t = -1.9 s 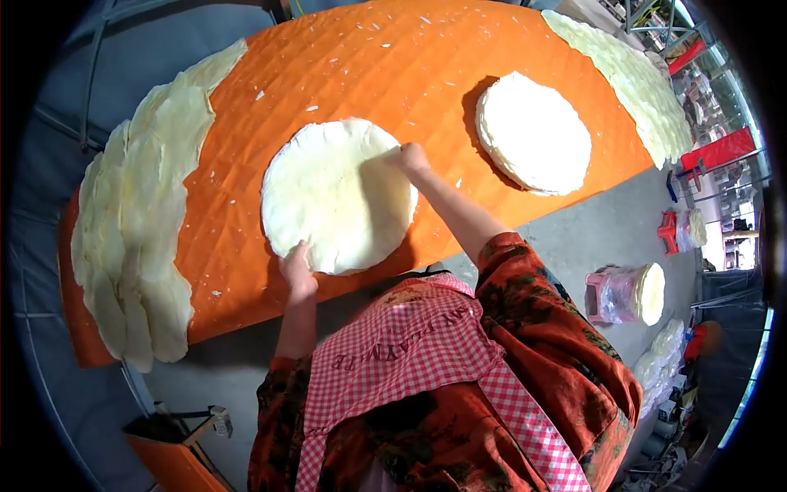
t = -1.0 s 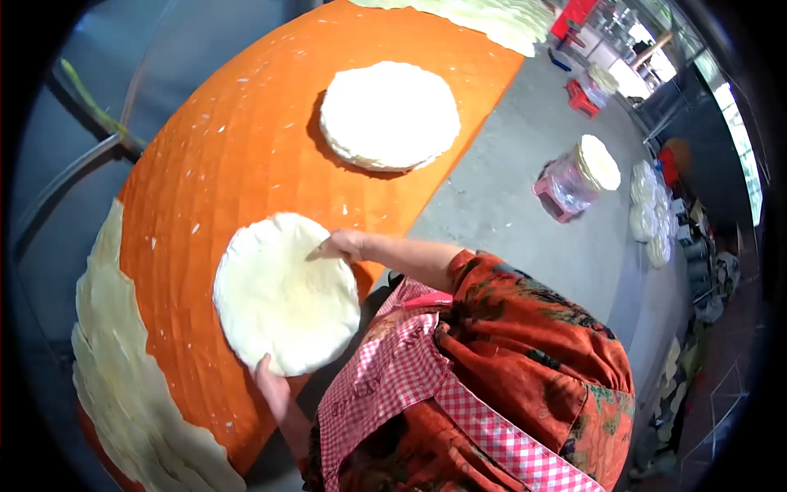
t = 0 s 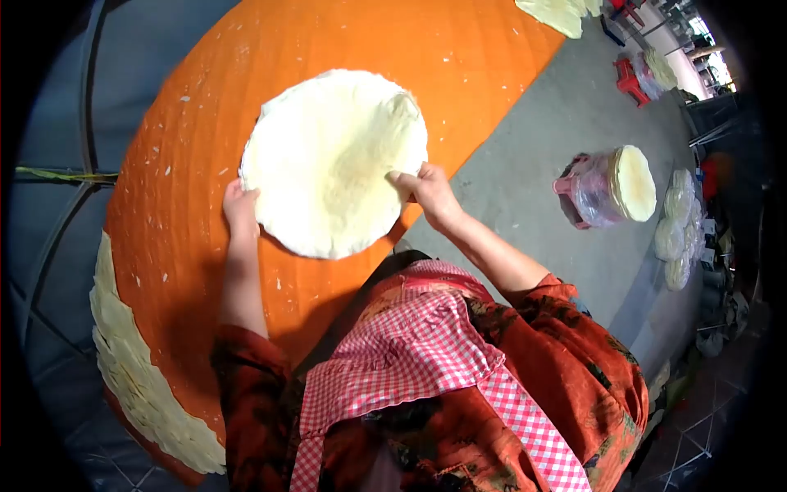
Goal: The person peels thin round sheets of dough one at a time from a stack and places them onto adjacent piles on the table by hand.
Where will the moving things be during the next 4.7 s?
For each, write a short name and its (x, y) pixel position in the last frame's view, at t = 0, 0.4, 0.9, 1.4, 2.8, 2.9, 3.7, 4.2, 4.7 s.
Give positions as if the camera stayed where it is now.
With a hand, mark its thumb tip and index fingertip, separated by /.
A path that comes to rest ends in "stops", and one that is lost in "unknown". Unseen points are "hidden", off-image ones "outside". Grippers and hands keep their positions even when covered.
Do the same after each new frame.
bunch of thin dough sheets: hidden hidden hidden hidden (179, 460) (180, 453) (195, 443) (207, 446) (206, 440)
left hand: (257, 189)/(250, 178) (256, 194)/(245, 183) (290, 157)/(272, 129) (316, 254)/(283, 223) (263, 491)/(263, 488) outside/(262, 490) (214, 473)/(213, 469) (226, 479)/(225, 472) (227, 465)/(227, 458)
right hand: (393, 173)/(391, 178) (404, 173)/(403, 183) (377, 143)/(385, 105) (285, 200)/(264, 164) (185, 452)/(186, 448) (182, 445)/(184, 442) (200, 446)/(198, 437) (199, 451)/(199, 445) (195, 438)/(200, 432)

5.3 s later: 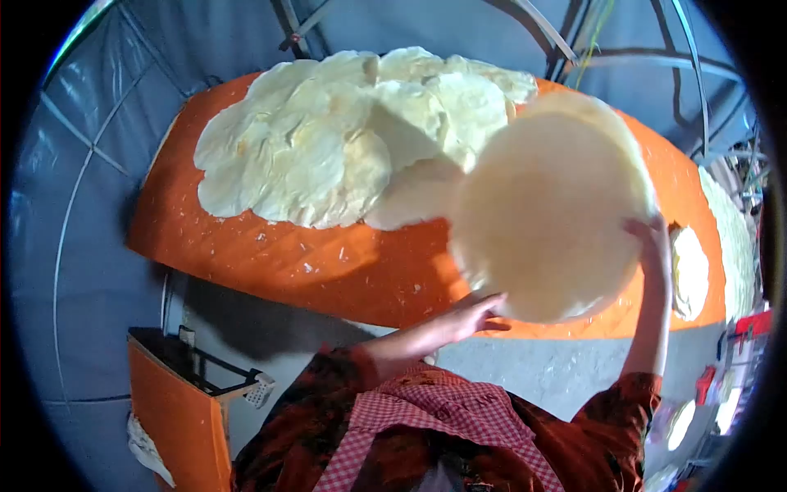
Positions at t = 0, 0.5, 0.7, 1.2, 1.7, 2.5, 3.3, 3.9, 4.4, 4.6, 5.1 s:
bunch of thin dough sheets: (550, 212) (588, 221) (584, 215) (584, 215) (584, 215) (584, 215) (584, 215) (584, 215) hidden hidden hidden
bunch of thin dough sheets: hidden (230, 136) (230, 136) (226, 136) (241, 172) (281, 97) (295, 126) (328, 59) (592, 224) (593, 227) (579, 193)
left hand: (500, 296)/(511, 296) (255, 246)/(254, 242) (201, 224)/(201, 226) (203, 218)/(198, 220) (202, 216)/(195, 216) (206, 224)/(198, 224) (204, 217)/(196, 215) (227, 231)/(221, 229) (284, 249)/(277, 246) (286, 222)/(288, 226) (272, 211)/(273, 211)
right hand: (628, 227)/(624, 206) (530, 201)/(532, 193) (316, 134)/(319, 137) (237, 114)/(243, 111) (263, 146)/(275, 140) (307, 91)/(316, 89) (321, 111)/(330, 110) (346, 39)/(348, 32) (619, 264)/(620, 265) (614, 276)/(621, 281) (331, 167)/(341, 170)

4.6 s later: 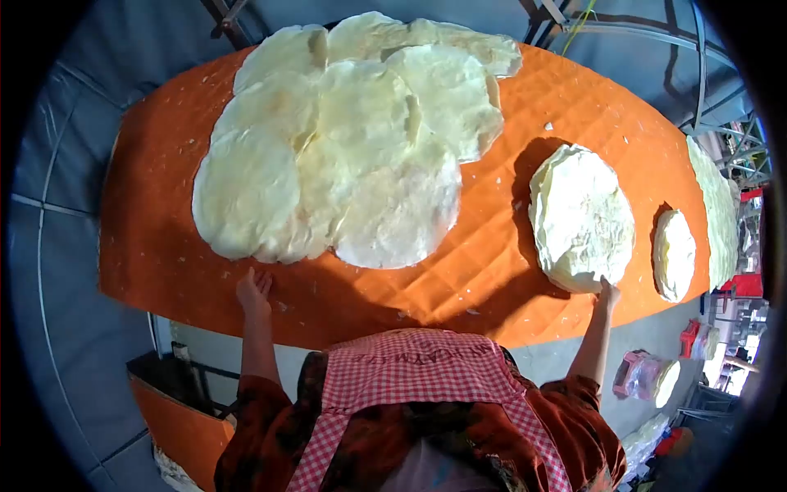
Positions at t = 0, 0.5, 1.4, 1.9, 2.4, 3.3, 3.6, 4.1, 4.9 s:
bunch of thin dough sheets: (583, 218) (575, 198) (575, 198) (575, 198) (575, 198) hidden hidden hidden hidden
bunch of thin dough sheets: (246, 197) (237, 190) (247, 120) (290, 77) (408, 68) (592, 213) stops
bunch of thin dough sheets: hidden hidden (294, 205) (294, 205) (294, 205) (287, 194) (317, 134) (340, 117) (487, 180)
left hand: (249, 268)/(252, 268) (231, 250)/(233, 247) (241, 258)/(238, 254) (242, 256)/(238, 251) (245, 256)/(243, 255) (255, 254)/(249, 248) (264, 267)/(256, 259) (266, 265)/(261, 259) (269, 266)/(263, 260)
right hand: (604, 276)/(611, 278) (285, 189)/(297, 187) (261, 84)/(266, 76) (322, 52)/(329, 49) (531, 15)/(529, 16) (329, 175)/(338, 165) (366, 103)/(377, 104) (384, 92)/(391, 93) (540, 172)/(538, 156)

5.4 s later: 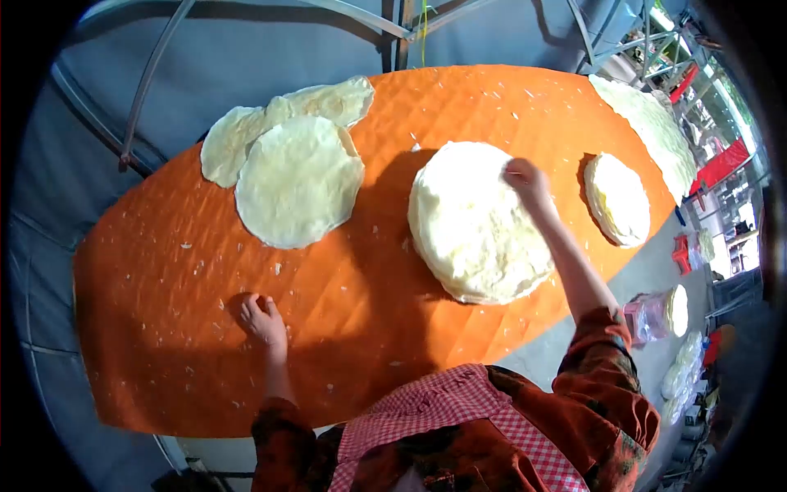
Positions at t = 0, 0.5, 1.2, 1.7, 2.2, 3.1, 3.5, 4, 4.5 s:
bunch of thin dough sheets: (481, 223) (433, 176) (433, 176) (433, 176) (433, 176) hidden hidden hidden hidden
bunch of thin dough sheets: (298, 181) (272, 181) (249, 138) (321, 114) (372, 140) (491, 215) (492, 216) (512, 212) (534, 216)
thick pile of dough sheets: hidden hidden hidden hidden hidden (477, 223) (489, 222) (507, 225) (504, 227)
right hand: (498, 178)/(505, 171) (301, 141)/(305, 139) (279, 115)/(289, 108) (364, 105)/(372, 104) unknown

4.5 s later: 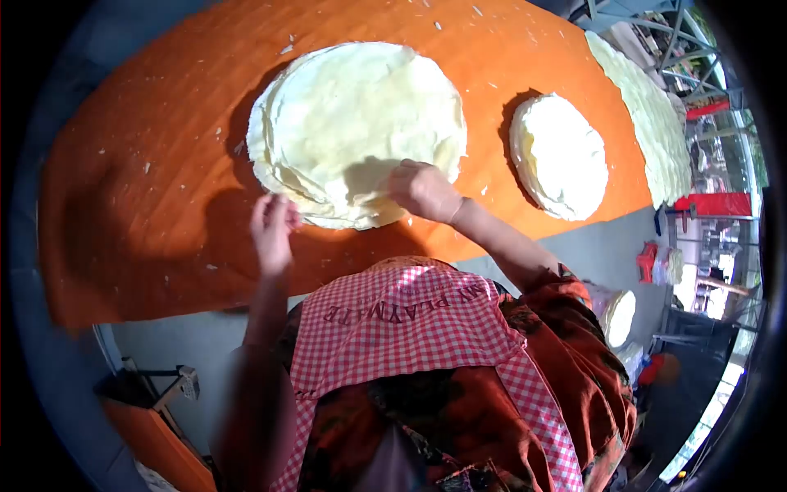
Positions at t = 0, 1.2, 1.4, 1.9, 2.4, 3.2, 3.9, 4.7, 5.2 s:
bunch of thin dough sheets: (363, 127) (397, 59) outside (360, 115) (393, 79) (352, 67) (360, 110) (356, 106) (355, 105)
left hand: (281, 197)/(285, 195) (334, 177)/(331, 172) (334, 180)/(329, 176) (342, 190)/(339, 179) (367, 188)/(357, 171) (332, 203)/(329, 201) (342, 201)/(339, 191) (334, 194)/(333, 179) (325, 194)/(330, 180)
right hand: (398, 196)/(396, 185) (410, 16)/(405, 18) outside (345, 165)/(344, 160) (375, 41)/(367, 32) (404, 70)/(390, 65) (400, 166)/(385, 156) (392, 159)/(387, 151) (392, 157)/(389, 149)

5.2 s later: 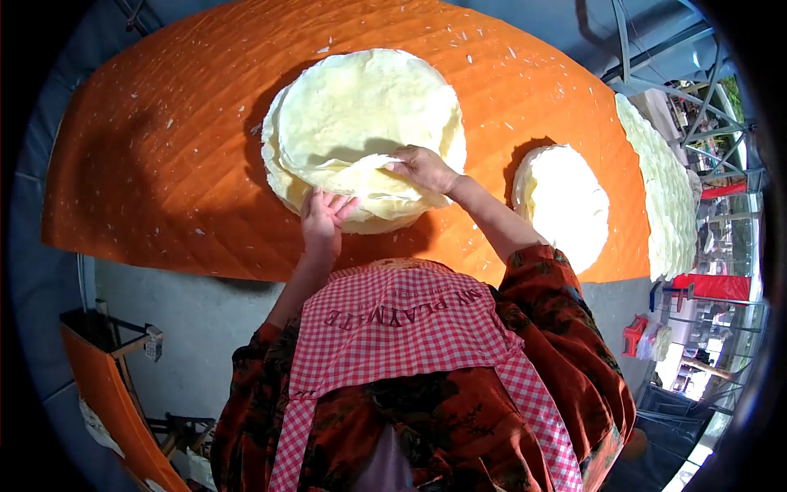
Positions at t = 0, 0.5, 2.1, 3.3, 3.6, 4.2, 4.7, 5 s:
bunch of thin dough sheets: (368, 113) (366, 115) outside (371, 77) (398, 129) (401, 119) (394, 131) (392, 120)
left hand: (316, 187)/(327, 176) (325, 187)/(316, 171) (341, 188)/(334, 183) (304, 175)/(295, 166) (318, 191)/(308, 182) (329, 185)/(332, 184) (343, 193)/(352, 192) (348, 189)/(348, 182)
right hand: (388, 167)/(388, 161) (388, 172)/(385, 163) outside (437, 80)/(430, 76) (413, 188)/(403, 180) (423, 170)/(413, 162) (390, 203)/(391, 181) (397, 181)/(394, 172)

